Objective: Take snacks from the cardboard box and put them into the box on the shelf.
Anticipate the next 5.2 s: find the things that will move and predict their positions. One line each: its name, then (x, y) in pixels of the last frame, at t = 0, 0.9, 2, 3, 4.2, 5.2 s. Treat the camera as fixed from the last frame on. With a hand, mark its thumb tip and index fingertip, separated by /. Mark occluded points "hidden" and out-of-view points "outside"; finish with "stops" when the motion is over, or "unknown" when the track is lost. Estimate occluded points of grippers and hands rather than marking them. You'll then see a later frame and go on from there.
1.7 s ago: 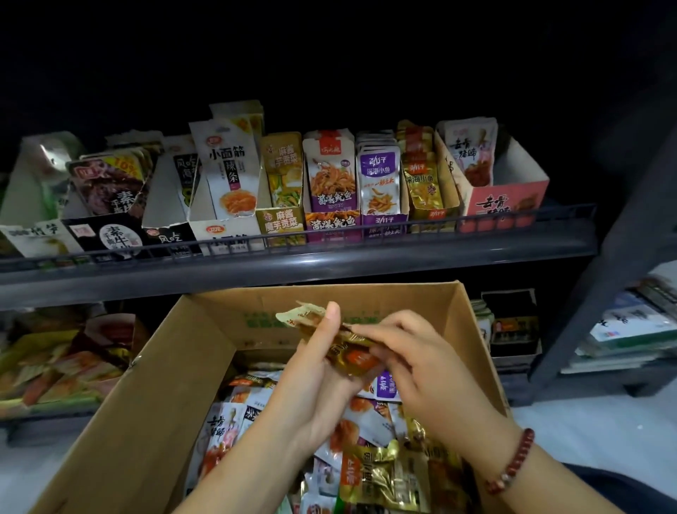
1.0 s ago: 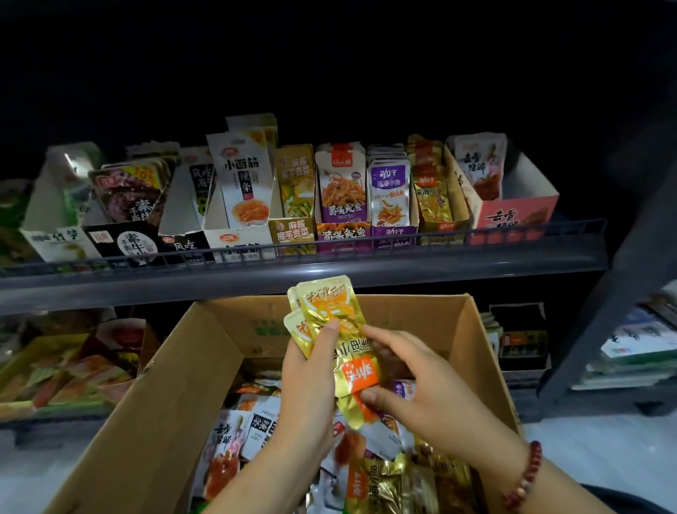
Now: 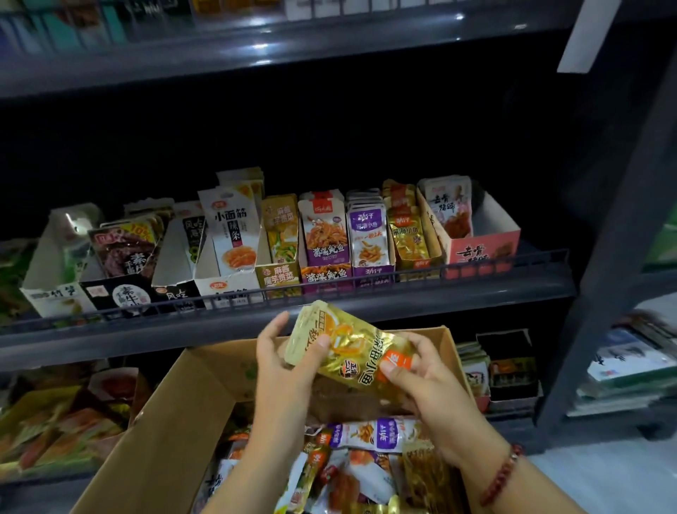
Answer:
stack of gold snack packets: (349, 347) (386, 279) (413, 221) (411, 238) stops
left hand: (332, 338)/(302, 313) (370, 281)/(354, 270) (393, 302)/(406, 273) (396, 293)/(406, 269) (394, 303)/(403, 272) (379, 419)/(389, 416)
right hand: (379, 365)/(384, 340) (398, 269)/(411, 252) (408, 204)/(393, 182) (405, 248)/(393, 203) (401, 235)/(395, 183) (436, 411)/(427, 354)

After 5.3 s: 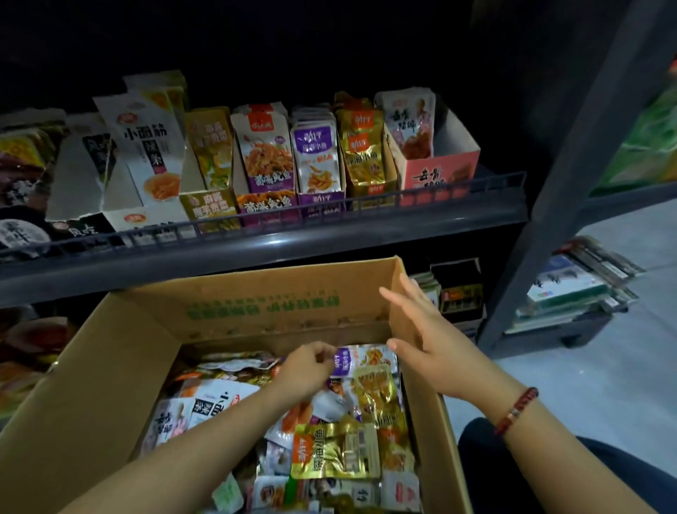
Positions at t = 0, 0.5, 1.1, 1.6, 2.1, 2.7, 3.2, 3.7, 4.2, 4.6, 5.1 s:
gold fish snack packet: (377, 394) (377, 394) (377, 394) (377, 394) (377, 394) (381, 391) (347, 378) (320, 351) (338, 353) (339, 348) (341, 359)
purple and white fish snack packets: (358, 360) (358, 360) (358, 360) (358, 360) (354, 355) (355, 352) (322, 356) (273, 334) (284, 339) (274, 338) (269, 341)
left hand: (332, 357)/(336, 352) (358, 377)/(351, 371) (344, 356)/(325, 348) (336, 355)/(328, 359) (340, 346)/(324, 349) (368, 370)/(346, 358) (328, 361)/(317, 354) (285, 326)/(273, 319) (275, 330)/(280, 323) (257, 324)/(268, 314) (247, 321)/(262, 311)
right hand: (384, 337)/(373, 281) (379, 328)/(366, 279) (378, 323)/(376, 275) (380, 324)/(378, 276) (381, 322)/(380, 276) (382, 320)/(381, 276) (376, 321)/(376, 274) (336, 318)/(340, 266) (317, 328)/(323, 315) (331, 319)/(320, 314) (324, 319)/(324, 312)

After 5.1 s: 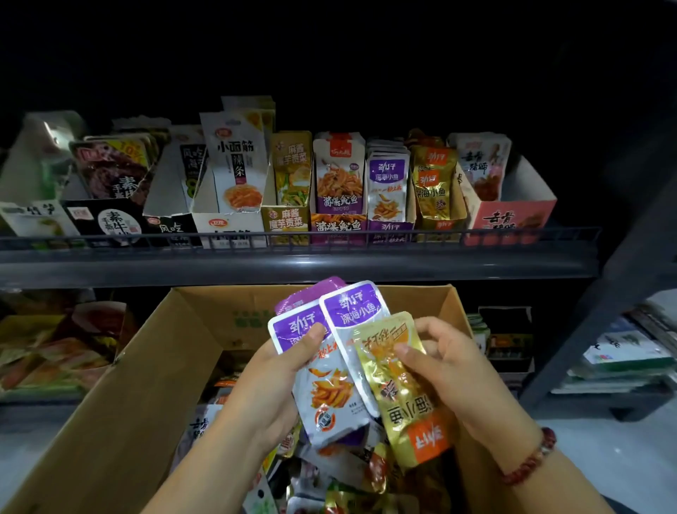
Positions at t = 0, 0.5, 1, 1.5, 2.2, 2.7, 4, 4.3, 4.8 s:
gold fish snack packet: (402, 389) (391, 389) (364, 349) (394, 245) (452, 161) (435, 190) (431, 191) stops
purple and white fish snack packets: (333, 358) (326, 361) (314, 346) (360, 301) (377, 248) (378, 248) (380, 254) (378, 253) (337, 270)
purple squid snack packet: (311, 296) (308, 294) (296, 276) (303, 251) (331, 215) (335, 215) (338, 220) (331, 218) (281, 225)
left hand: (324, 336)/(331, 328) (337, 340)/(334, 331) (329, 320)/(321, 311) (360, 276)/(350, 275) (377, 225)/(364, 231) (378, 227)/(368, 230) (378, 233)/(369, 237) (379, 232)/(368, 234) (342, 240)/(330, 239)
right hand: (393, 345)/(392, 338) (382, 344)/(398, 352) (362, 328)/(383, 305) (427, 234)/(424, 232) (470, 147)/(464, 118) (431, 176)/(434, 155) (431, 187)/(431, 137) (424, 184)/(424, 153) (341, 247)/(347, 245)

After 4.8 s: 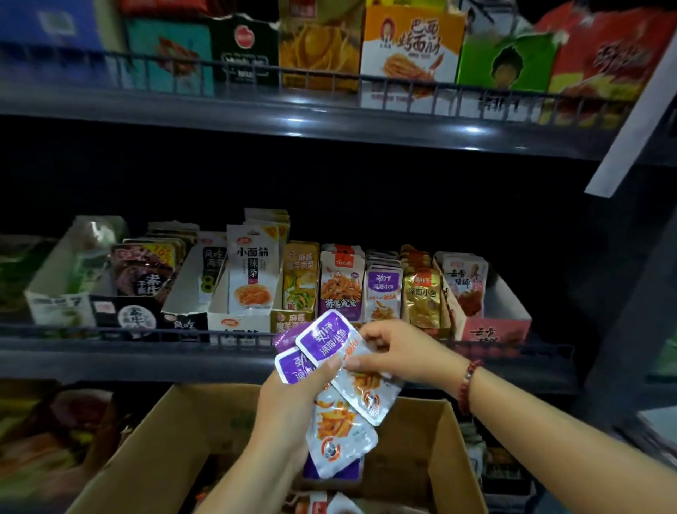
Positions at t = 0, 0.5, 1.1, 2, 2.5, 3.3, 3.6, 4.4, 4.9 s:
purple and white fish snack packets: (338, 384) (291, 395) (292, 409) (308, 429) (323, 405) (326, 384) (320, 385) (389, 293) (383, 290)
purple squid snack packet: (291, 339) (247, 363) (257, 376) (231, 374) (273, 405) (247, 381) (273, 392) (300, 383) (307, 390)
left hand: (345, 358)/(333, 352) (302, 397)/(296, 370) (307, 397)/(312, 386) (278, 373)/(281, 366) (294, 416)/(302, 407) (275, 378)/(271, 368) (289, 375)/(308, 367) (307, 363)/(313, 360) (311, 370)/(316, 369)
right hand: (343, 363)/(348, 359) (316, 372)/(323, 370) (320, 382)/(323, 355) (327, 421)/(324, 415) (345, 387)/(344, 376) (360, 367)/(358, 366) (337, 367)/(332, 361) (392, 285)/(404, 274) (381, 282)/(397, 261)

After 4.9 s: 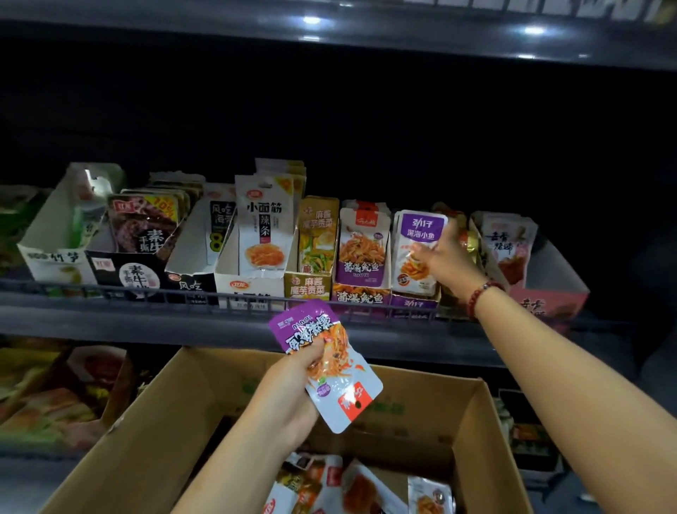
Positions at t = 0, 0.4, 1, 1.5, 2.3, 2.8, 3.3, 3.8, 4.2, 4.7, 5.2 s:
purple squid snack packet: (327, 365) (333, 371) (335, 371) (319, 343) (341, 274) (365, 244) (361, 248) stops
left hand: (331, 342)/(337, 340) (338, 350)/(340, 349) (340, 350)/(343, 351) (313, 321)/(315, 321) (315, 305)/(314, 298) (328, 310)/(337, 262) (324, 326)/(333, 282) (300, 313)/(298, 271) (314, 317)/(307, 266) (356, 477)/(358, 440) outside/(367, 504)
right hand: (412, 244)/(431, 221) (410, 282)/(430, 227) (410, 272)/(427, 217) (340, 298)/(336, 303) (362, 253)/(364, 241) (365, 212)/(362, 200) (367, 226)/(361, 199) (337, 284)/(331, 267) (343, 304)/(340, 271) (435, 465)/(422, 410) (453, 488)/(455, 405)

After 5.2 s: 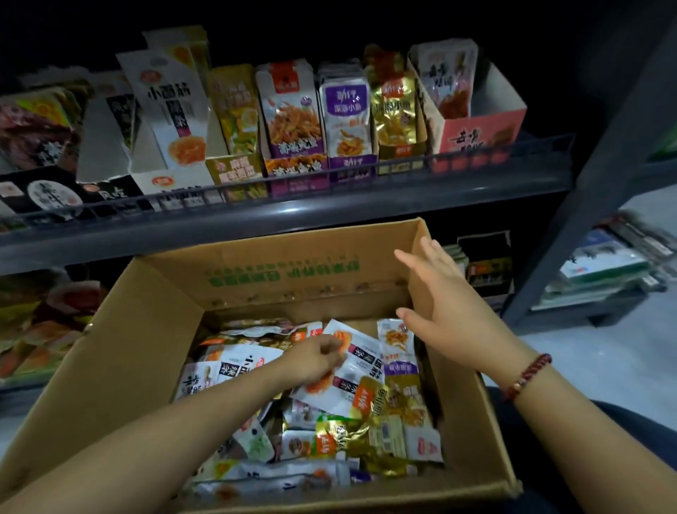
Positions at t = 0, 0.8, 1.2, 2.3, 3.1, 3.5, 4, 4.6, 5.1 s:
gold fish snack packet: (387, 402) (387, 402) (387, 402) (359, 318) (329, 250) (387, 126) (399, 120) (377, 105) (365, 90)
white gluten strip snack packets: (344, 373) (329, 398) (330, 401) (308, 330) (265, 265) (257, 221) (253, 218) (251, 217) (164, 161)
left hand: (349, 352)/(344, 345) (348, 358)/(340, 368) (347, 389)/(344, 376) (333, 321)/(323, 312) (304, 240)/(294, 233) (285, 202)/(277, 199) (279, 202)/(272, 198) (277, 203)/(271, 199) (183, 140)/(186, 136)
right hand: (391, 305)/(389, 241) (392, 296)/(389, 240) (391, 297)/(388, 241) (361, 313)/(369, 267) (331, 237)/(341, 237) (403, 111)/(405, 118) (411, 117)/(422, 94) (365, 110)/(364, 81) (207, 158)/(214, 117)

